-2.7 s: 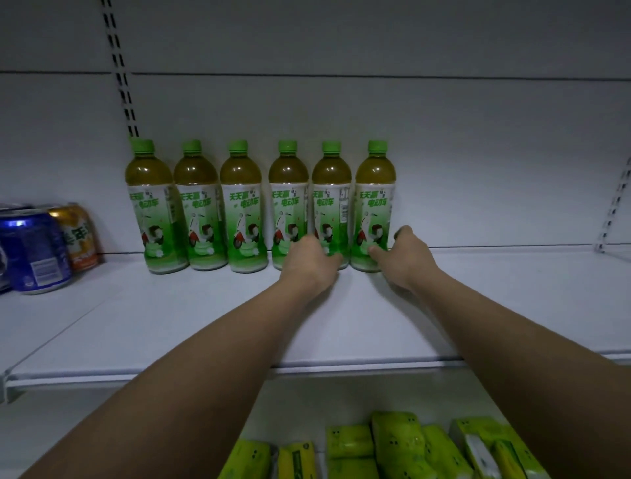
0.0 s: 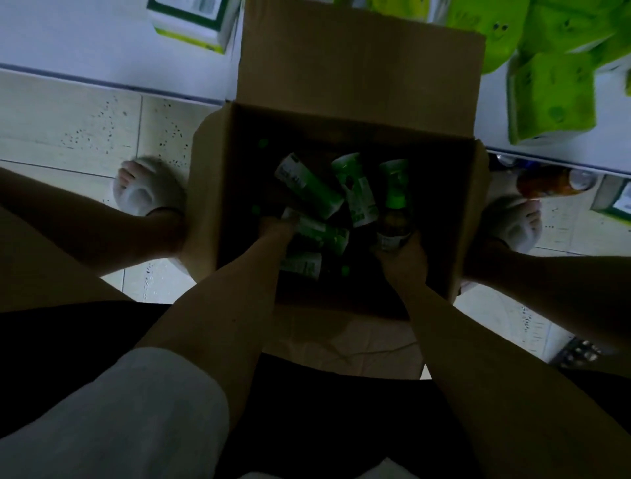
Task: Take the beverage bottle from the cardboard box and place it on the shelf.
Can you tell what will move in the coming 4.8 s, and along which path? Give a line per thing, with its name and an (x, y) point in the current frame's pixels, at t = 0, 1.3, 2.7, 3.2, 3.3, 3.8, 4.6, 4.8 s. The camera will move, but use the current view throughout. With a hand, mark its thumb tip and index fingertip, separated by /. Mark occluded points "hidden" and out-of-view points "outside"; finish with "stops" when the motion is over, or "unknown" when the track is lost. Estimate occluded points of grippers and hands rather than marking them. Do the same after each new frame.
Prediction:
green tea bottle: (311, 231) (301, 219) hidden hidden hidden hidden hidden hidden
green tea bottle: (394, 225) (383, 240) hidden hidden hidden hidden hidden hidden
left hand: (296, 213)/(274, 219) (322, 207)/(272, 178) unknown
right hand: (374, 246)/(399, 235) (363, 247)/(392, 223) unknown

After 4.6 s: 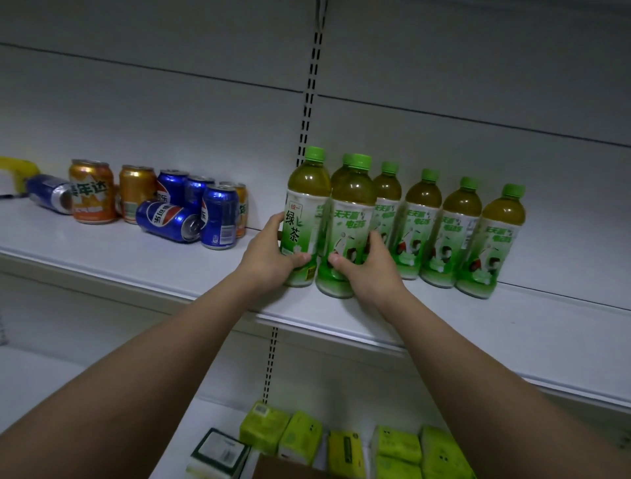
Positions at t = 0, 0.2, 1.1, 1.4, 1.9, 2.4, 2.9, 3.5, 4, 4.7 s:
green tea bottle: (346, 227) (340, 220) (339, 210) stops
left hand: (311, 255)/(293, 212) (308, 245)/(290, 208) (296, 286)/(283, 275) (271, 390)/(270, 388) outside outside outside outside outside outside/(384, 452)
right hand: (329, 253)/(349, 231) (324, 245)/(341, 226) (330, 281)/(334, 289) (317, 405)/(320, 429) outside outside outside outside outside outside

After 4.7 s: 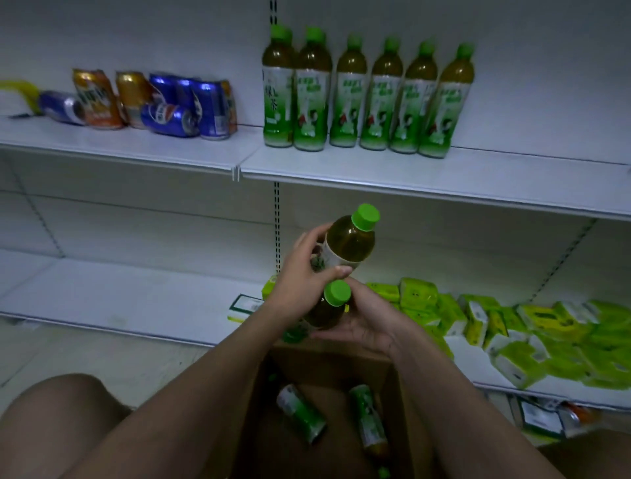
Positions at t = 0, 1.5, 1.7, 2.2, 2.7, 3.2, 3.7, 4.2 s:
green tea bottle: (335, 259) (357, 90) (359, 88) (360, 85) (359, 82) (351, 160) stops
green tea bottle: (320, 311) (394, 118) (394, 118) (384, 111) (380, 109) (377, 126) stops
left hand: (349, 271)/(340, 228) (364, 93)/(348, 77) (364, 91)/(347, 77) (362, 88)/(344, 81) (356, 85)/(337, 78) (354, 134)/(348, 116) (302, 390)/(307, 380) (301, 421)/(289, 415)
right hand: (329, 274)/(313, 286) (380, 99)/(398, 96) (381, 106)/(401, 94) (373, 101)/(395, 88) (369, 101)/(396, 87) (382, 143)/(386, 145) (354, 366)/(351, 366) (357, 422)/(374, 409)

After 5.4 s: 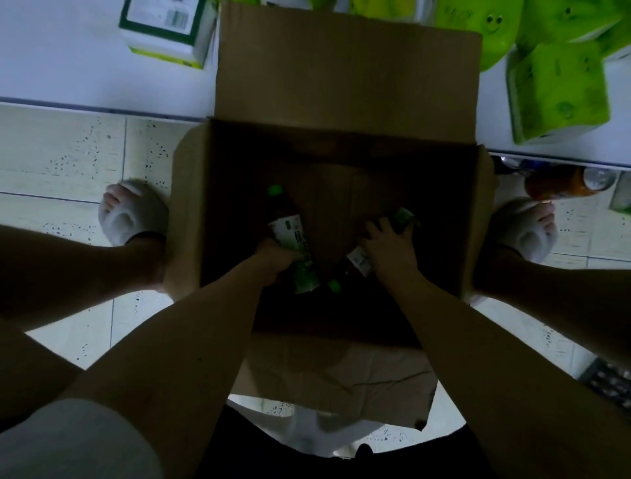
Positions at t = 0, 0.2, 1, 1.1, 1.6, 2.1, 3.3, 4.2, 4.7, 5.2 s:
green tea bottle: (291, 240) (288, 230) (280, 86) hidden hidden hidden hidden hidden hidden hidden
green tea bottle: (373, 252) (363, 244) (452, 97) outside hidden hidden hidden hidden hidden hidden
left hand: (308, 257)/(294, 246) (303, 252)/(286, 223) (308, 223)/(265, 84) unknown
right hand: (372, 269)/(358, 234) (367, 262)/(363, 231) (440, 220)/(524, 82) unknown

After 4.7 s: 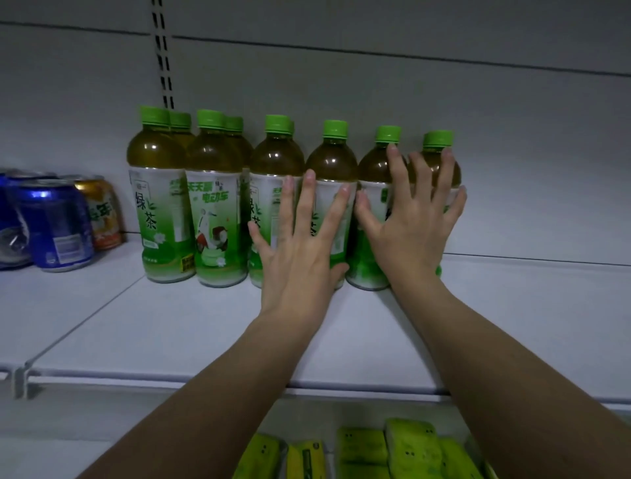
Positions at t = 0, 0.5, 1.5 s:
left hand: (346, 262)/(341, 181) (338, 259)/(316, 172) (259, 219)/(229, 178)
right hand: (363, 192)/(397, 147) (375, 179)/(408, 140) (302, 183)/(307, 151)

